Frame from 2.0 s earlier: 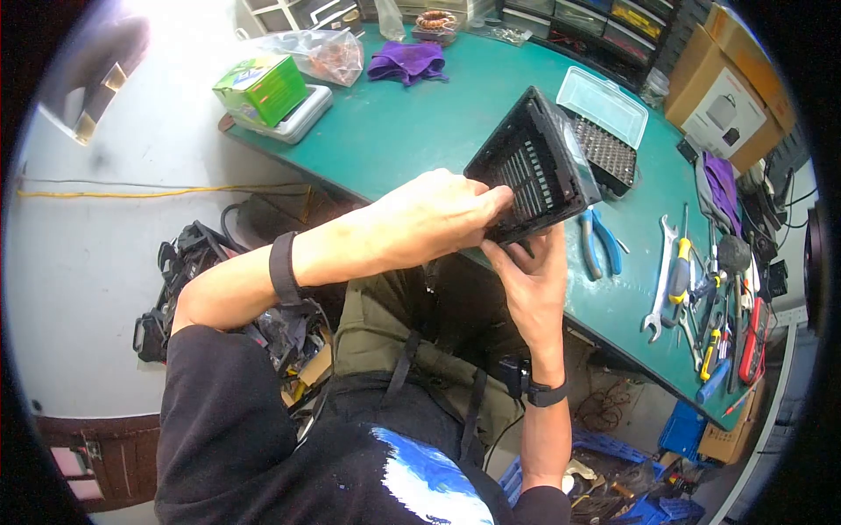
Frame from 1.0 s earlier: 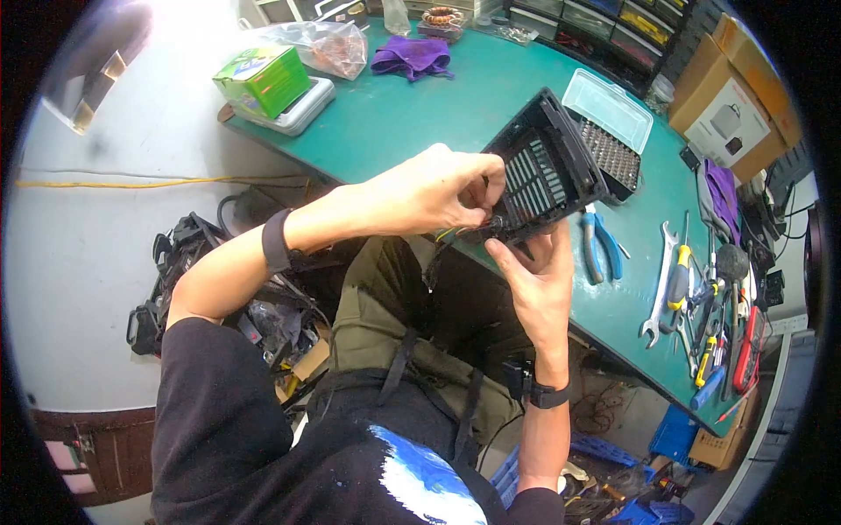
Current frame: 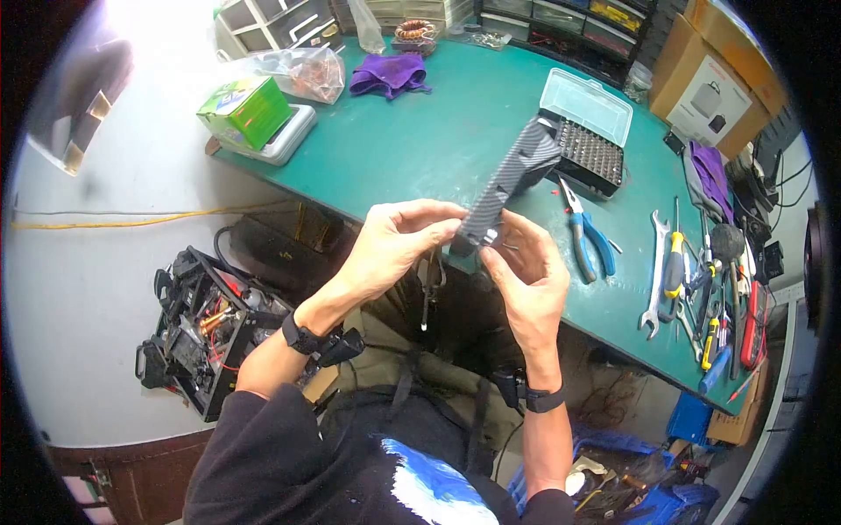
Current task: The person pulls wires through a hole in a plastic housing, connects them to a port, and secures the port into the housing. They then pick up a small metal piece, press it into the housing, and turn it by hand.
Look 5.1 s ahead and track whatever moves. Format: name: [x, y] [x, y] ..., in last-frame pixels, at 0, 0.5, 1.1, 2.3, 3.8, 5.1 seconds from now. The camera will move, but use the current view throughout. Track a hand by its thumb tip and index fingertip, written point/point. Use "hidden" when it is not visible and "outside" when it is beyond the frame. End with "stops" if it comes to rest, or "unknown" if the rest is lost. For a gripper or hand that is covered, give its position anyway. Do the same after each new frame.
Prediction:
black vented plastic housing: [510, 181] [454, 192] [479, 223] [495, 242] [432, 243] [519, 287]
round metal port with cap and wires: [490, 236] [434, 236] [460, 298] [470, 316] [420, 287] hidden
left hand: [453, 229]/[462, 214] [395, 222]/[428, 222] [434, 291]/[447, 274] [448, 319]/[453, 295] [393, 280]/[415, 266] [484, 351]/[495, 332]
right hand: [482, 253]/[502, 212] [437, 257]/[449, 227] [451, 318]/[470, 286] [459, 332]/[477, 302] [461, 320]/[469, 303] [513, 359]/[516, 324]

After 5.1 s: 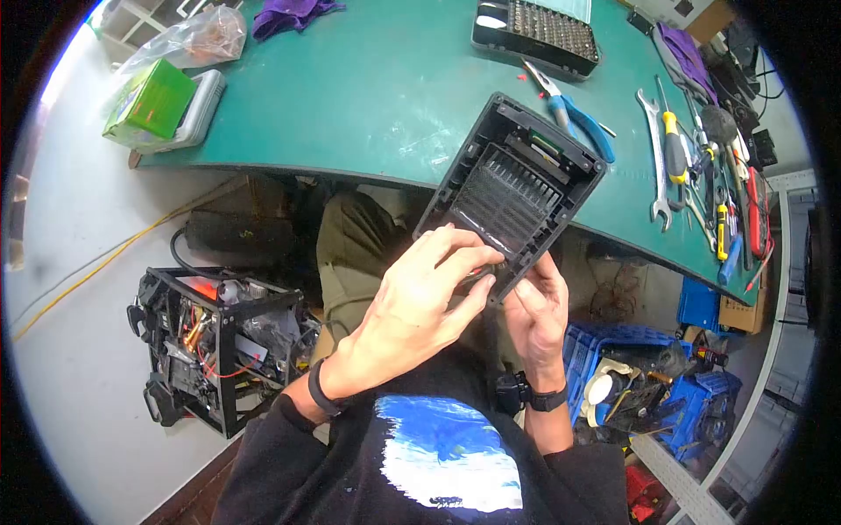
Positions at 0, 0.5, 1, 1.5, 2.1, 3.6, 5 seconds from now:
black vented plastic housing: [510, 194] [509, 195] [457, 189] [393, 191] [369, 184] [363, 178] [358, 187]
round metal port with cap and wires: hidden hidden hidden [437, 273] [405, 253] [372, 237] [386, 242]
small metal screwdriver bit: [607, 129] [607, 129] [607, 129] [607, 129] [607, 129] [607, 129] [411, 221]
left hand: [487, 283]/[494, 257] [482, 283]/[482, 262] [458, 279]/[452, 254] [407, 278]/[414, 232] [360, 265]/[376, 223] [322, 246]/[348, 214] [336, 251]/[356, 219]
right hand: [522, 283]/[515, 240] [502, 298]/[506, 254] [445, 323]/[475, 244] [407, 317]/[447, 256] [376, 304]/[416, 232] [582, 196]/[608, 167] [435, 237]/[428, 214]

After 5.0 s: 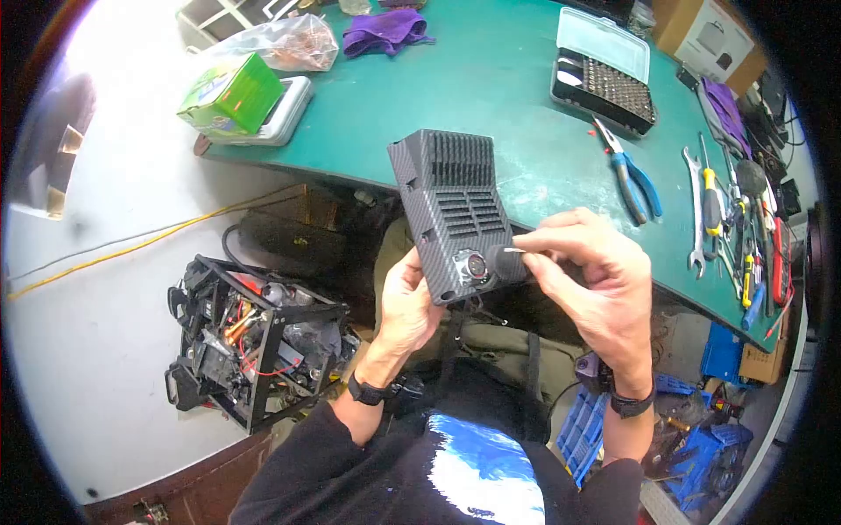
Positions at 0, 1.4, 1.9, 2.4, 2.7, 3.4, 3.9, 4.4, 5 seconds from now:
small metal screwdriver bit: [514, 249] [471, 252] [469, 254] [466, 252] [466, 258] [464, 260] [454, 263] [515, 246] [577, 227]
right hand: [533, 265]/[531, 245] [484, 252]/[490, 245] [483, 258]/[487, 251] [480, 255]/[484, 244] [474, 254]/[486, 253] [471, 266]/[483, 255] [461, 266]/[483, 261] [459, 257]/[486, 260] [582, 229]/[585, 226]

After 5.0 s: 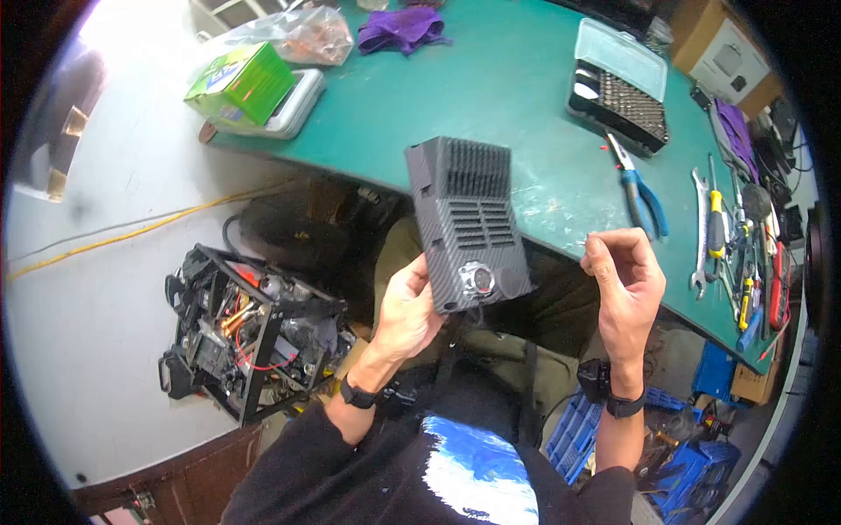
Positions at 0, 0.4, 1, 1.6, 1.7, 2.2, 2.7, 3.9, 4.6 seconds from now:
black vented plastic housing: [467, 223] [470, 226] [487, 210] [491, 158] [490, 157] [498, 154] stops
round metal port with cap and wires: [478, 280] [478, 279] [498, 261] [480, 204] [476, 203] [479, 201] stops
small metal screwdriver bit: [586, 244] [665, 249] [667, 247] [673, 238] stops
blue-handled needle-nose pliers: [636, 188] [636, 188] [636, 188] [636, 188] [636, 188] [637, 192] [679, 197] hidden hidden
left hand: [436, 277]/[456, 247] [438, 275]/[454, 251] [447, 252]/[463, 225] [458, 161]/[465, 166] [455, 157]/[461, 164] [463, 150]/[464, 172] [466, 154]/[460, 176] [467, 154]/[452, 176] [469, 154]/[445, 176]
right hand: [590, 247]/[594, 244] [672, 259]/[674, 253] [676, 256]/[680, 251] [682, 246]/[687, 243] [682, 245]/[687, 244] [637, 225]/[665, 189] [688, 220]/[687, 207] [625, 173]/[626, 164] [611, 151]/[607, 143]

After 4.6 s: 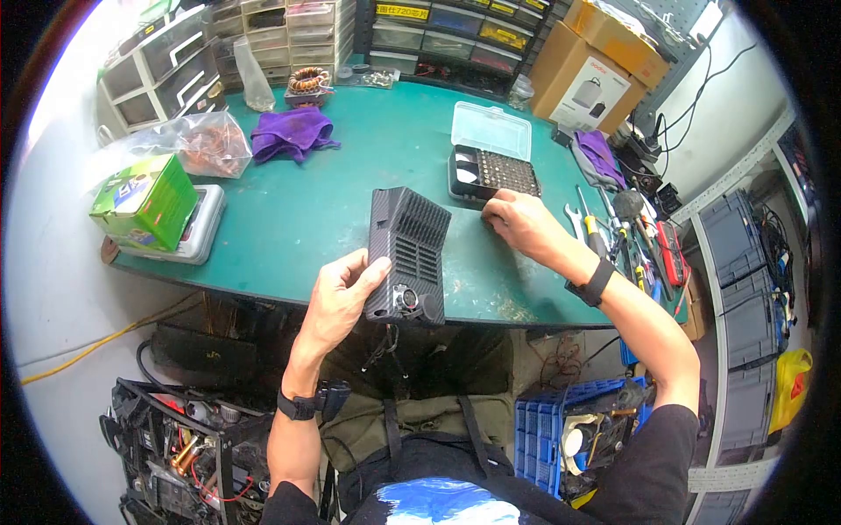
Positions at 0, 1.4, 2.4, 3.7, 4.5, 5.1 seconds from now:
black vented plastic housing: [409, 255] [406, 255] [408, 256] [297, 240] [296, 243] [315, 232]
round metal port with cap and wires: [407, 301] [406, 299] [400, 298] [258, 282] [260, 281] [274, 271]
left hand: [385, 262]/[367, 286] [386, 262]/[368, 286] [382, 260]/[377, 277] [264, 265]/[249, 230] [272, 262]/[262, 222] [279, 254]/[270, 224]
right hand: [495, 221]/[491, 216] [496, 220]/[496, 214] [571, 249]/[576, 239] [591, 365]/[587, 366] [567, 364]/[566, 364] [561, 400]/[562, 395]

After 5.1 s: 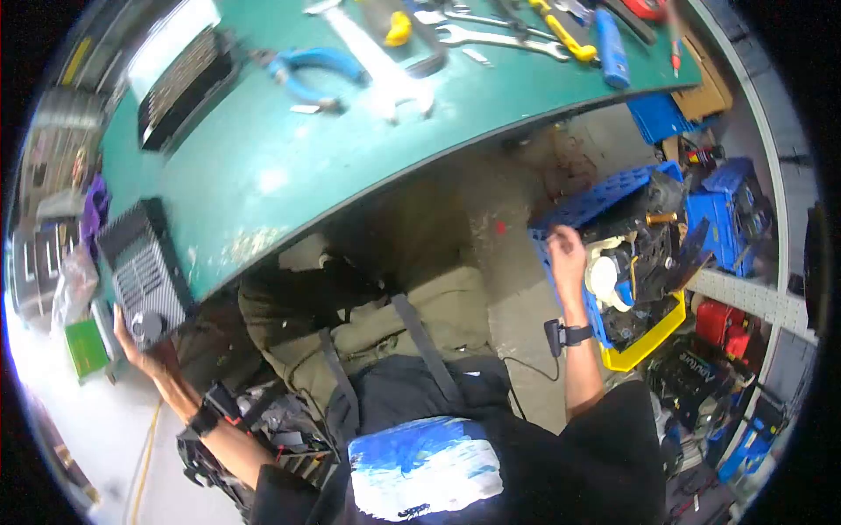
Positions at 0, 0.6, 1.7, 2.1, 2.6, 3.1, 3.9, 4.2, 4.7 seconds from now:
black vented plastic housing: [142, 270] [150, 261] [142, 273] [158, 254] [151, 264] [145, 271] [164, 258] [172, 259] [166, 265]
round metal port with cap and wires: [139, 328] [153, 300] [154, 309] [165, 292] [158, 299] [153, 306] [169, 305] [176, 309] [169, 315]
left hand: [127, 321]/[116, 302] [121, 296]/[135, 276] [124, 299]/[134, 287] [135, 289]/[146, 267] [128, 292]/[142, 280] [125, 296]/[137, 292] [136, 294]/[146, 271] [144, 294]/[152, 275] [133, 300]/[144, 278]
right hand: [550, 238]/[552, 230] [393, 47]/[375, 27] [379, 41]/[379, 33] [383, 49]/[377, 39] [375, 54]/[373, 43] [371, 60]/[374, 44] [372, 66]/[370, 45] stops

